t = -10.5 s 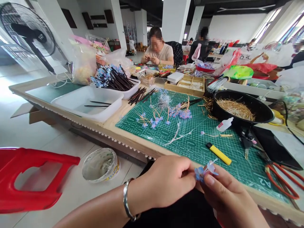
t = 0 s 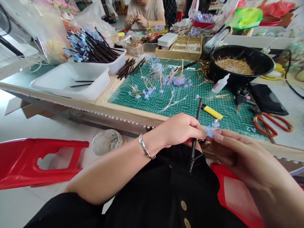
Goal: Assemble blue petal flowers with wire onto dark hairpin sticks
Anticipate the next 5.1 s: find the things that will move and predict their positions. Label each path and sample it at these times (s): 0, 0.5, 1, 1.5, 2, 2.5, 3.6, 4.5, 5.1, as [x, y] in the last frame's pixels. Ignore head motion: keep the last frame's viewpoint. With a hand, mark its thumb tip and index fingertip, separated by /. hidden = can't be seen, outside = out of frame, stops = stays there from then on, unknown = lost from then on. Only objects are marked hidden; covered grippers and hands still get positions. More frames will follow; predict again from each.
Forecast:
blue petal flower sprig: [212, 129] [223, 123] [215, 134] [205, 147] [205, 147] [206, 148] [212, 151] [217, 152] [264, 154]
dark hairpin stick: [195, 136] [194, 133] [195, 126] [195, 129] [194, 126] [196, 125] [205, 126] [214, 121] [272, 137]
left hand: [209, 138]/[205, 139] [202, 134]/[203, 137] [201, 119]/[195, 109] [200, 123]/[195, 114] [199, 122]/[194, 113] [201, 124]/[197, 113] [212, 125]/[206, 115] [223, 125]/[220, 114] [252, 165]/[242, 155]
right hand: [214, 133]/[222, 147] [226, 122]/[234, 136] unknown

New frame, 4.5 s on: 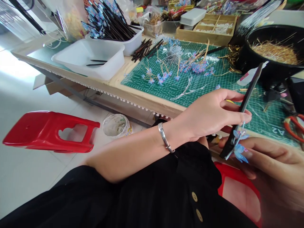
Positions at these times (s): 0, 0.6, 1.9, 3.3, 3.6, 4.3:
blue petal flower sprig: [239, 145] outside outside outside [288, 99] [223, 169]
dark hairpin stick: [242, 111] outside outside hidden outside [220, 155]
left hand: [255, 116]/[252, 103] [294, 161]/[278, 150] [286, 154]/[274, 160] outside/[268, 136] [283, 113]/[262, 118] [199, 143]/[214, 153]
right hand: [236, 146]/[236, 156] [294, 157]/[283, 148] [297, 163]/[285, 162] unknown

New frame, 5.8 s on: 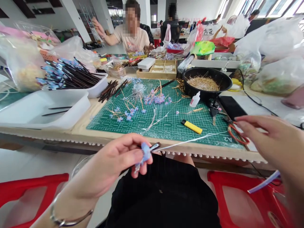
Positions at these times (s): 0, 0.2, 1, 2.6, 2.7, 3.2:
blue petal flower sprig: [144, 155] [138, 151] [152, 134] [186, 214] [184, 210] [184, 209]
dark hairpin stick: [145, 152] [133, 155] [148, 143] [142, 196] [142, 192] [152, 193]
thin silver wire: [188, 141] [173, 142] [179, 155] [188, 190] [190, 190] [194, 193]
left hand: [151, 151]/[151, 151] [143, 149]/[147, 147] [168, 149]/[158, 139] [188, 220]/[180, 203] [185, 215]/[178, 198] [188, 218]/[182, 196]
right hand: [232, 124]/[228, 124] [209, 119]/[212, 121] [179, 187]/[182, 198] [198, 180]/[202, 183] [194, 186]/[198, 195] [200, 193]/[204, 198]

